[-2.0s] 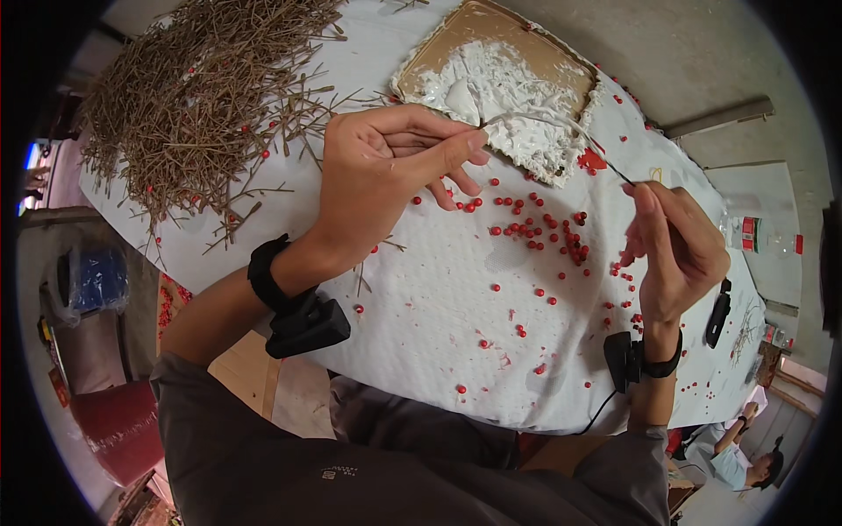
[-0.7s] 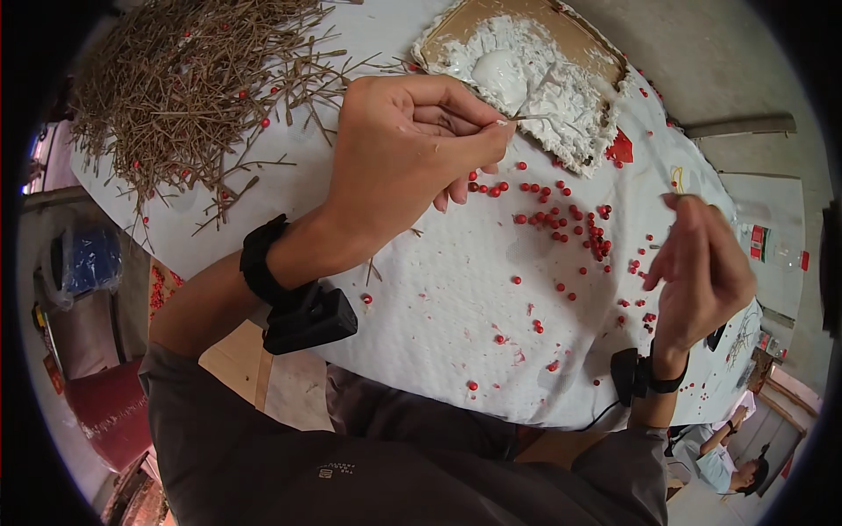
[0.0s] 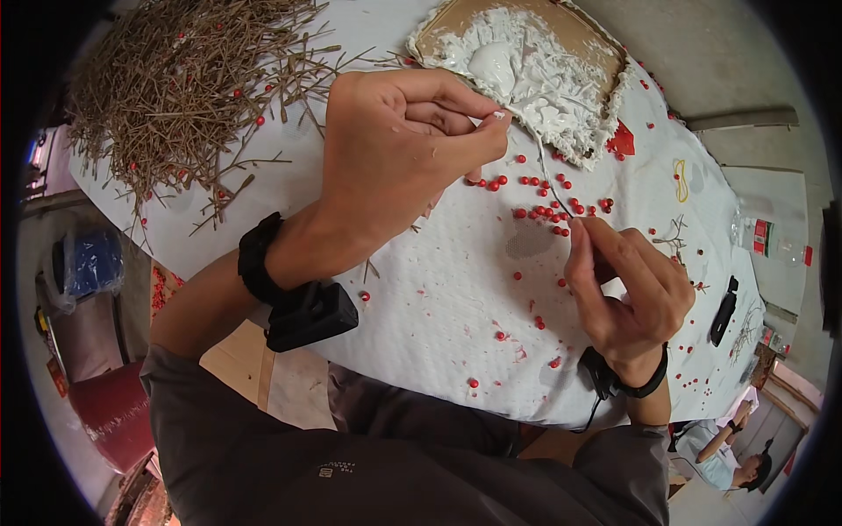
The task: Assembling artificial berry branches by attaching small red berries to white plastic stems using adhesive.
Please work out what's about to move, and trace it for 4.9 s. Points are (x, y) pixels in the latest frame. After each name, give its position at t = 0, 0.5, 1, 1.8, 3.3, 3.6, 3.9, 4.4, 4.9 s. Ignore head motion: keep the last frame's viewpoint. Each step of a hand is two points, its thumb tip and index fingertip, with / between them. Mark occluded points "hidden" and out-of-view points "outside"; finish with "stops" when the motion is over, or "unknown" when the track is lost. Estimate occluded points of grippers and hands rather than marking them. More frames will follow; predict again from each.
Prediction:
forked twig branch: (522, 105) (537, 86) (536, 68) (550, 85) (553, 87) (547, 69) (537, 75) (534, 71) (533, 68)
thin glue applicator stick: (555, 191) (642, 165) (614, 171) (623, 163) (613, 198) (656, 192) (618, 200) (621, 194) (621, 194)
left hand: (501, 121)/(493, 117) (519, 105)/(523, 121) (513, 88)/(529, 119) (506, 76)/(517, 118) (509, 81)/(522, 115) (504, 76)/(520, 112) (501, 77)/(517, 112) (500, 74)/(516, 118) (497, 70)/(517, 110)
right hand: (587, 228)/(589, 218) (653, 180)/(641, 165) (616, 190)/(606, 178) (618, 183)/(611, 168) (593, 227)/(602, 225) (628, 211)/(625, 216) (613, 226)/(601, 228) (605, 212)/(607, 211) (606, 210)/(608, 209)

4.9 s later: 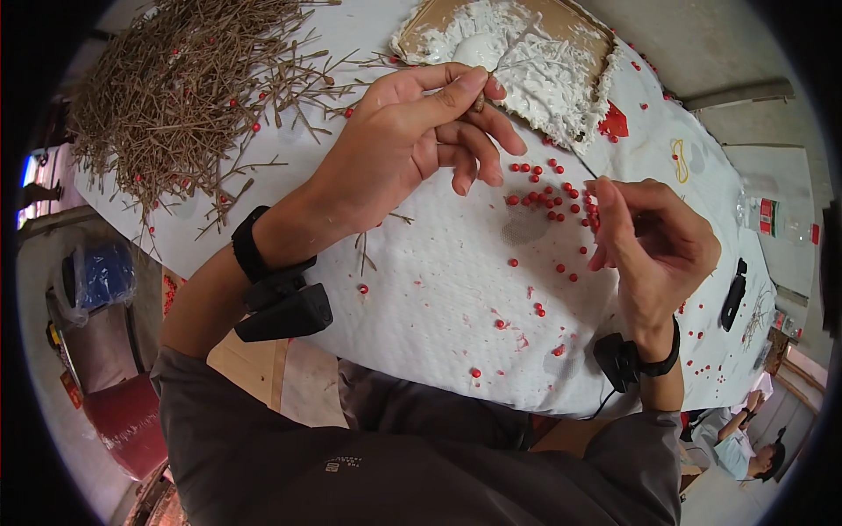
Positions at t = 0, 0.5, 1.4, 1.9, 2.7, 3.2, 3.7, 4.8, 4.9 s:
forked twig branch: (510, 55) (521, 70) (534, 82) (591, 218) outside (562, 501) (609, 450) (616, 477) (615, 478)
thin glue applicator stick: (581, 160) (605, 142) (600, 123) (639, 185) hidden hidden hidden hidden hidden
left hand: (474, 61)/(499, 98) (487, 77)/(504, 106) (501, 100)/(504, 113) (542, 263)/(544, 251) outside (511, 518)/(525, 502) (560, 470)/(569, 455) (594, 485)/(599, 478) (593, 485)/(599, 479)
right hand: (597, 191)/(600, 190) (621, 174)/(623, 173) (623, 152)/(618, 136) (660, 193)/(670, 152) outside (541, 507)/(555, 510) (584, 459)/(596, 451) (594, 488)/(609, 482) (596, 488)/(608, 483)

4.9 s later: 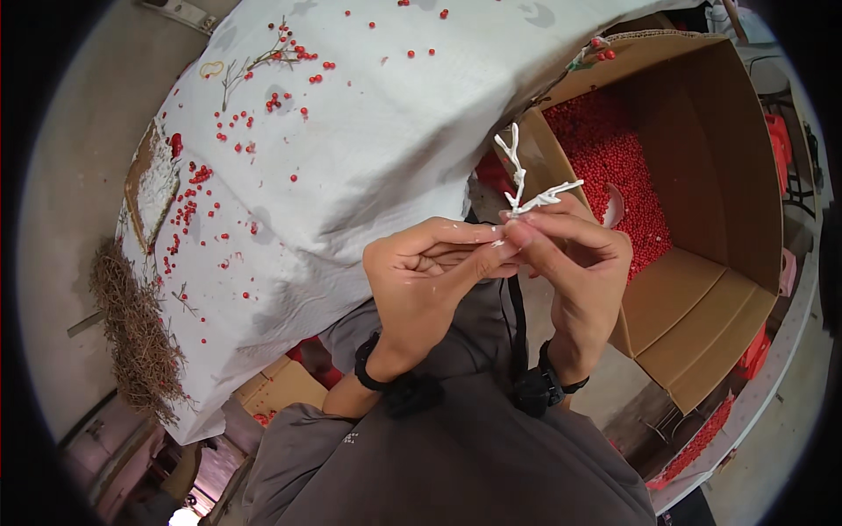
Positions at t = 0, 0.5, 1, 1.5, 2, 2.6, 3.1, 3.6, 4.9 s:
forked twig branch: (525, 193) (546, 155) (625, 181) (638, 167) (637, 139) (619, 134) (627, 153) (623, 142) (619, 132)
small white bowl: (612, 206) (612, 206) (612, 206) (597, 222) (623, 168) (655, 182) (655, 157) hidden (590, 172)
left hand: (496, 241)/(495, 225) (536, 217)/(533, 202) (604, 210)/(603, 198) (610, 165)/(616, 156) (608, 136)/(608, 124) (602, 148)/(604, 135) (600, 145)/(607, 129) (600, 151)/(608, 117) (601, 151)/(612, 115)
right hand: (514, 239)/(518, 212) (554, 203)/(567, 193) (649, 213)/(661, 217) (598, 225)/(602, 198) (624, 176)/(634, 156) (651, 201)/(660, 176) (642, 166)/(661, 150) (580, 174)/(573, 163) (561, 179)/(568, 152)

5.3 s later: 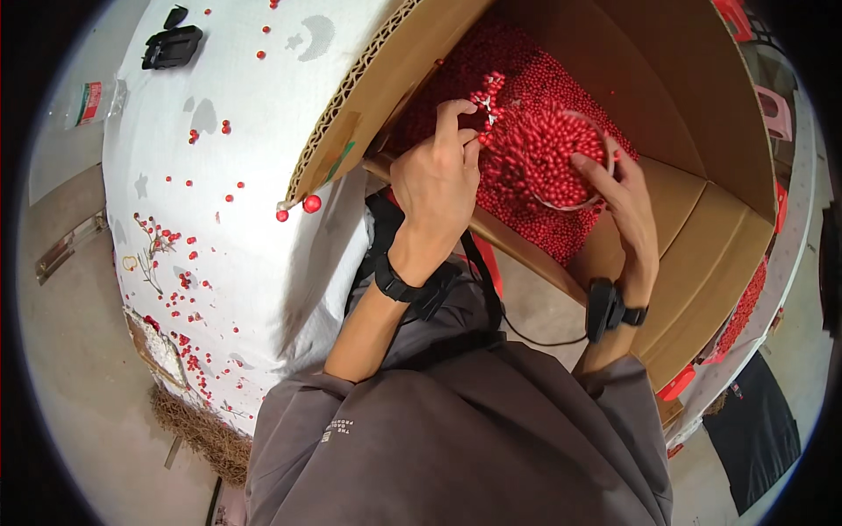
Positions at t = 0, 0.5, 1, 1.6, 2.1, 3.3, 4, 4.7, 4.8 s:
forked twig branch: (489, 105) (492, 104) (502, 105) (497, 115) (501, 106) (510, 112) (495, 114) (488, 119) (484, 119)
small white bowl: (570, 162) (576, 85) (555, 142) (577, 149) (571, 105) (569, 121) (586, 146) (587, 117) (587, 116)
right hand: (572, 163)/(573, 136) (563, 96)/(594, 67) (550, 156)/(546, 120) (604, 127)/(593, 157) (576, 117)/(586, 88) (575, 135)/(582, 100) (595, 136)/(599, 139) (543, 175)/(531, 144) (545, 179)/(533, 147)

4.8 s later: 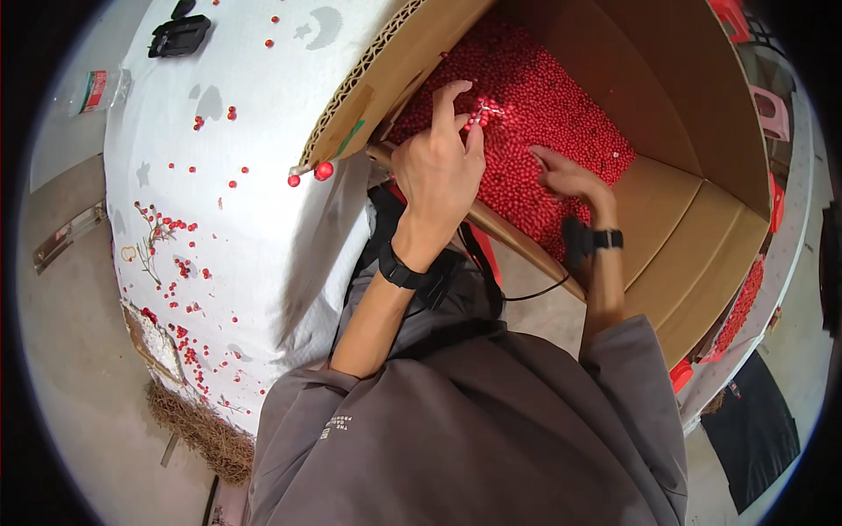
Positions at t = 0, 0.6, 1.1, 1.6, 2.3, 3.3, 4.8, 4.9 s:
forked twig branch: (488, 110) (498, 107) (502, 92) (505, 117) (493, 103) (516, 103) (548, 99) (553, 111)
small white bowl: (589, 109) (590, 94) (537, 167) (604, 157) (535, 146) (553, 142) (556, 157) (554, 162)
left hand: (476, 126)/(464, 87) (474, 129)/(469, 92) (474, 130)/(468, 90) (469, 130)/(463, 93) (472, 133)/(472, 98) (470, 117)/(469, 83) (529, 136)/(503, 88) (526, 146)/(499, 96)
right hand: (546, 174)/(533, 143) (581, 110)/(613, 76) (536, 176)/(528, 145) (603, 149)/(630, 136) (537, 172)/(523, 132) (545, 153)/(553, 115) (546, 168)/(562, 143) (547, 167)/(563, 144)

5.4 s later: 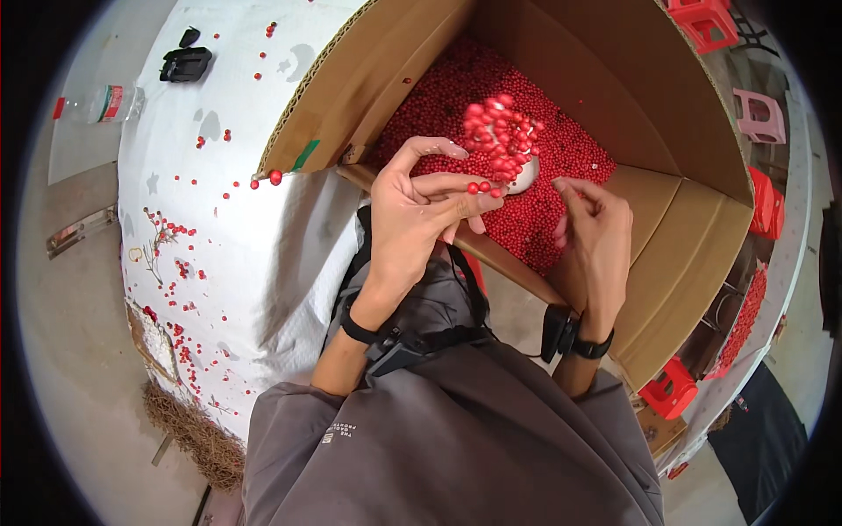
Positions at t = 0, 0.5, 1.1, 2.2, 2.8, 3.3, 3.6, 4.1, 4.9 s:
forked twig branch: (503, 138) (515, 147) (537, 145) (263, 337) (315, 462) (359, 455) (363, 450) (385, 451) (320, 445)
left hand: (484, 195)/(457, 154) (490, 202)/(468, 165) (472, 202)/(471, 176) (368, 279)/(349, 256) (342, 455)/(334, 451) (371, 447)/(366, 447) (367, 444)/(364, 443) (387, 445)/(385, 442) (318, 441)/(318, 437)
right hand: (564, 191)/(558, 189) (535, 223)/(532, 205) (535, 207)/(544, 194) (305, 359)/(291, 371) (324, 457)/(320, 457) (362, 453)/(360, 450) (359, 428)/(358, 424) (357, 396)/(359, 390) (364, 401)/(365, 394)

